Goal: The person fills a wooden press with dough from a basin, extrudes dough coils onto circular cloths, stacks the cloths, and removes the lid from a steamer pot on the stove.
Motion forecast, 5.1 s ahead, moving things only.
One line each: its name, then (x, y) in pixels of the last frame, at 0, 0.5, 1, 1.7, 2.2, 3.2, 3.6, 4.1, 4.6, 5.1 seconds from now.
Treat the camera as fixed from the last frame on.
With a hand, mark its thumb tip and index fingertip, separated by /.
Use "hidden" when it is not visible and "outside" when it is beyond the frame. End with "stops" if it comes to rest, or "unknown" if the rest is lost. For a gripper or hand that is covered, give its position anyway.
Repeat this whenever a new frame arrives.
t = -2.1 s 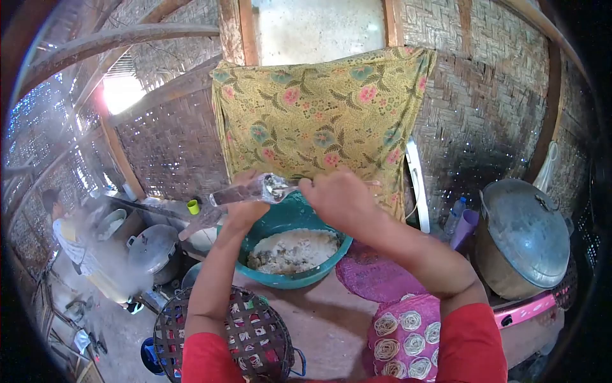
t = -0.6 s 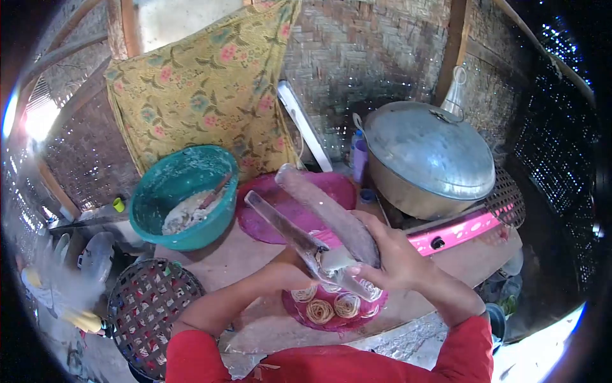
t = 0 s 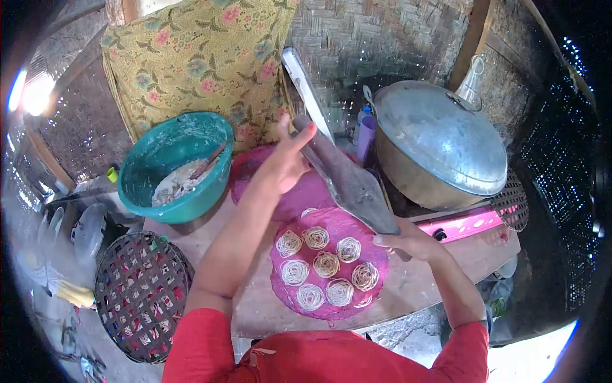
wooden dough press: (356, 191) (353, 202) (351, 190) (346, 200) (356, 209) (416, 262) (480, 267) (481, 264) (368, 279) (338, 279)
round pink cloth with raw dough coils: (327, 265) (327, 265) (327, 265) (327, 265) (327, 265) (327, 265) (327, 265) (317, 264) (285, 277) (285, 277)
left hand: (318, 129)/(314, 117) (329, 155)/(322, 164) (328, 141)/(315, 149) (322, 149)/(313, 154) (337, 162)/(326, 168) (369, 209)/(358, 180) (277, 305)/(276, 298) (260, 295)/(264, 285) (259, 272)/(297, 196) (285, 226)/(296, 232)
right hand: (376, 238)/(372, 229) (366, 225)/(372, 237) (369, 220)/(379, 232) (363, 226)/(373, 238) (368, 242)/(375, 245) (439, 325)/(435, 304) (461, 326)/(457, 294) (462, 327)/(451, 292) (410, 338)/(390, 323) (367, 291)/(369, 312)

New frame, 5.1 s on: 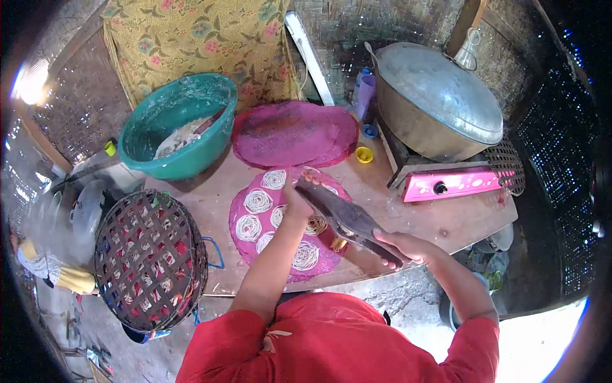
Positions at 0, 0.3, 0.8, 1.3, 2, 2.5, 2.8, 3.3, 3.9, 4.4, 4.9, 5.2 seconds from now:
wooden dough press: (346, 220) (346, 220) (352, 218) (346, 230) (349, 190) (354, 195) (345, 189) (380, 190) (389, 216) stops
round pink cloth with raw dough coils: (289, 224) (289, 224) (289, 224) (289, 224) (289, 224) (289, 224) (289, 224) (289, 224) (289, 224) (291, 222) (284, 235) (159, 280)
left hand: (291, 170)/(302, 175) (282, 165)/(293, 170) (287, 166)/(296, 171) (291, 180)/(300, 185) (298, 139)/(306, 145) (299, 145)/(303, 151) (294, 143)/(299, 150) (284, 148)/(287, 148) (245, 260)/(237, 253) (247, 254)/(244, 254) (218, 241)/(217, 239) (93, 284)/(94, 283)
right hand: (377, 230)/(379, 255) (376, 234)/(380, 258) (380, 236)/(387, 255) (374, 250)/(378, 269) (374, 198)/(382, 227) (381, 202)/(393, 229) (371, 199)/(384, 224) (403, 218)/(409, 229) (398, 244)/(414, 243) (350, 195)/(356, 189) (328, 173)/(327, 171) (198, 164)/(200, 166)

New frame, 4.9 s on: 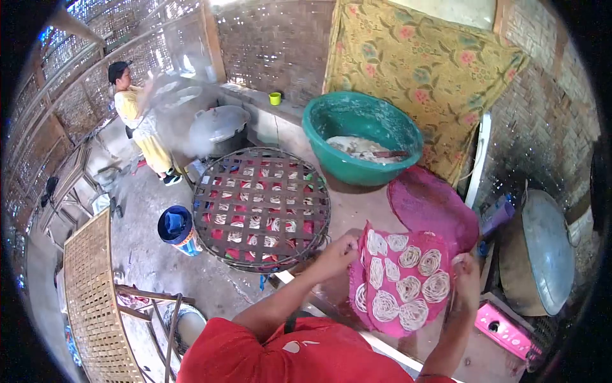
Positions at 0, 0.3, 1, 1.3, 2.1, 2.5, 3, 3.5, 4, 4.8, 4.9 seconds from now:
round pink cloth with raw dough coils: (402, 282) (322, 248) (253, 203) (261, 200) stops
domed metal pot lid: (549, 249) (549, 249) (549, 249) (549, 249) (546, 252) (578, 239) hidden hidden hidden hidden hidden
left hand: (356, 250)/(354, 248) (238, 195)/(239, 195) (197, 218)/(194, 216) (188, 205)/(179, 195) (398, 258)/(389, 238) (475, 280)/(473, 261) (450, 280)/(455, 272) (450, 292)/(457, 285) (440, 288)/(449, 280) (456, 272)/(468, 259) (455, 273)/(467, 258)
right hand: (456, 261)/(455, 260) (418, 201)/(417, 203) (319, 190)/(320, 189) (341, 202)/(345, 199) (577, 223)/(576, 228) unknown

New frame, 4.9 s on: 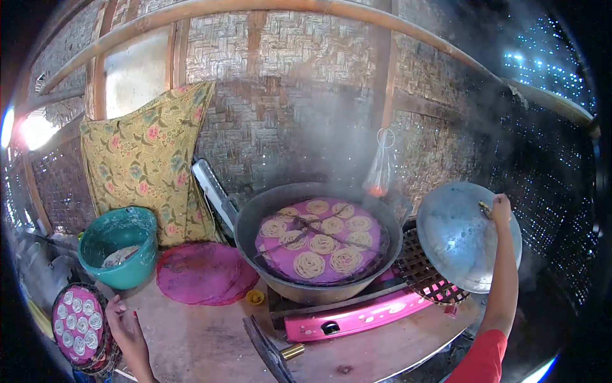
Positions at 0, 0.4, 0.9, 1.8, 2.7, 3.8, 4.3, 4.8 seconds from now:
domed metal pot lid: (469, 237) (440, 252) (428, 254) (427, 254) (424, 262) stops
left hand: (131, 319)/(119, 305) (127, 324)/(114, 310) (133, 330)/(119, 315) (130, 344)/(116, 330) (184, 355)/(174, 347) unknown
right hand: (495, 198)/(494, 199) (453, 215)/(452, 217) (441, 220)/(444, 222) (446, 225)/(454, 219) (434, 272)/(437, 266) unknown

